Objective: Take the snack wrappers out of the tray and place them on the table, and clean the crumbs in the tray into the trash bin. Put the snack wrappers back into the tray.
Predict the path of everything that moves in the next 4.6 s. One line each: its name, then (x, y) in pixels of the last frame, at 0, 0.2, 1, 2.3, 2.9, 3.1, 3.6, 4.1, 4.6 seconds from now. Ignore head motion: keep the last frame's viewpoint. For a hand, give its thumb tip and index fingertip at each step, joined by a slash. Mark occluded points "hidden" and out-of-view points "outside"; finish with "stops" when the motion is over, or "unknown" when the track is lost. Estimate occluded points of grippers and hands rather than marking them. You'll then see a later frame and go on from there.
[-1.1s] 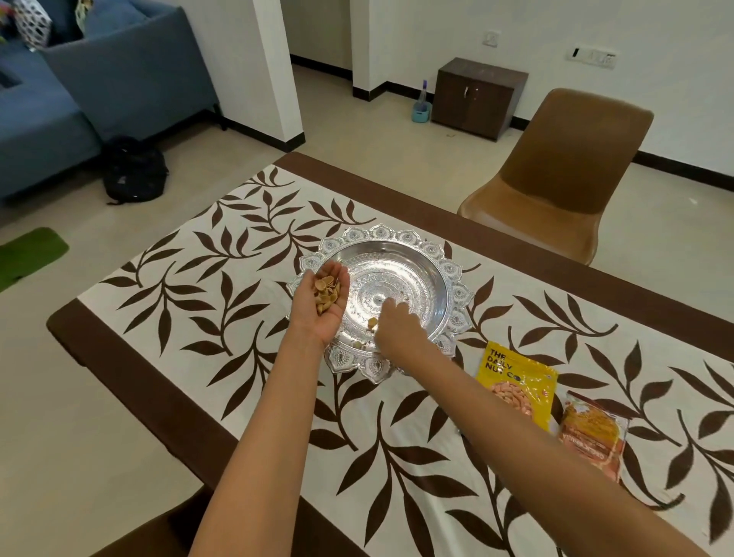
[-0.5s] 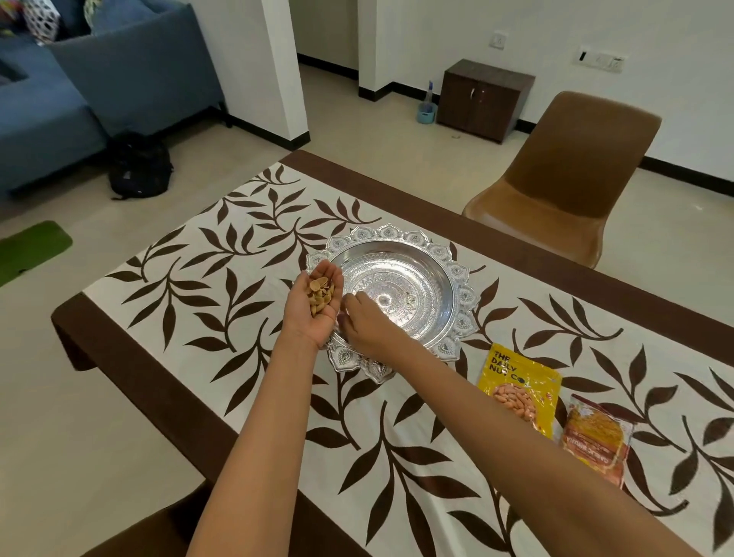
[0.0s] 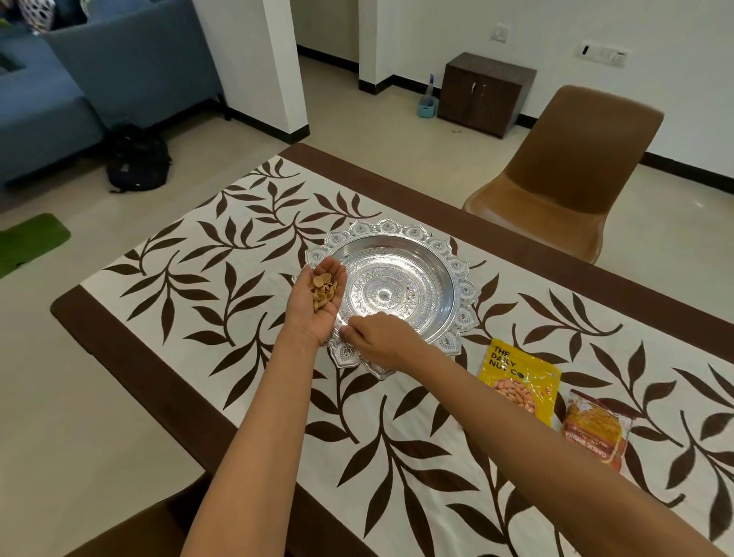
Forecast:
handful of brown snack crumbs: (323, 289) (325, 289) (473, 357) outside outside outside outside hidden hidden
left hand: (312, 265)/(336, 260) (312, 265)/(337, 261) (525, 356)/(549, 367) outside outside outside outside outside (534, 400)/(534, 406)
right hand: (340, 326)/(359, 339) (347, 323)/(372, 342) (599, 388)/(612, 434) outside outside outside outside outside (623, 415)/(616, 418)

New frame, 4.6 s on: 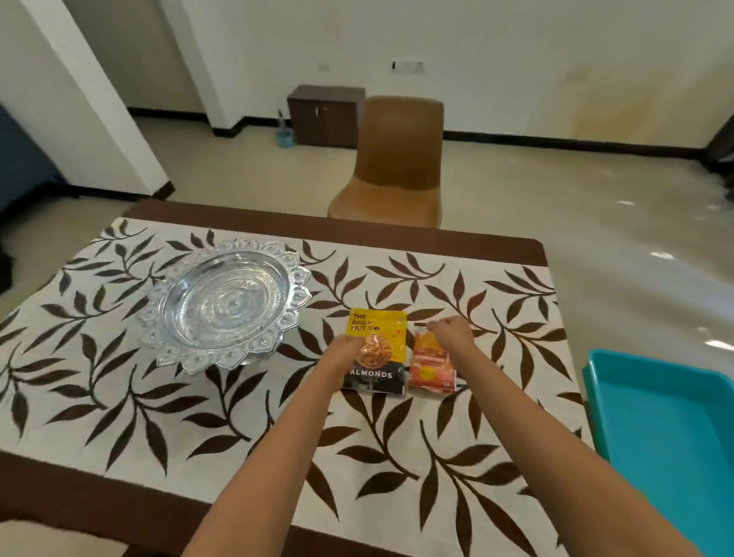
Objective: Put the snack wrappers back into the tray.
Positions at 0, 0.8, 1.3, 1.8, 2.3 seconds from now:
yellow and black almond packet: (376, 350) (367, 327) (200, 309) (196, 306) (198, 299)
orange and red snack packet: (432, 361) (416, 315) (261, 276) (246, 287) (245, 282)
left hand: (365, 340)/(370, 345) (353, 333)/(351, 325) (179, 321)/(166, 313) (172, 314)/(156, 289) (220, 315)/(199, 290)
right hand: (429, 325)/(430, 330) (412, 312)/(435, 299) (254, 270)/(275, 244) (242, 285)/(257, 253) (234, 305)/(232, 272)

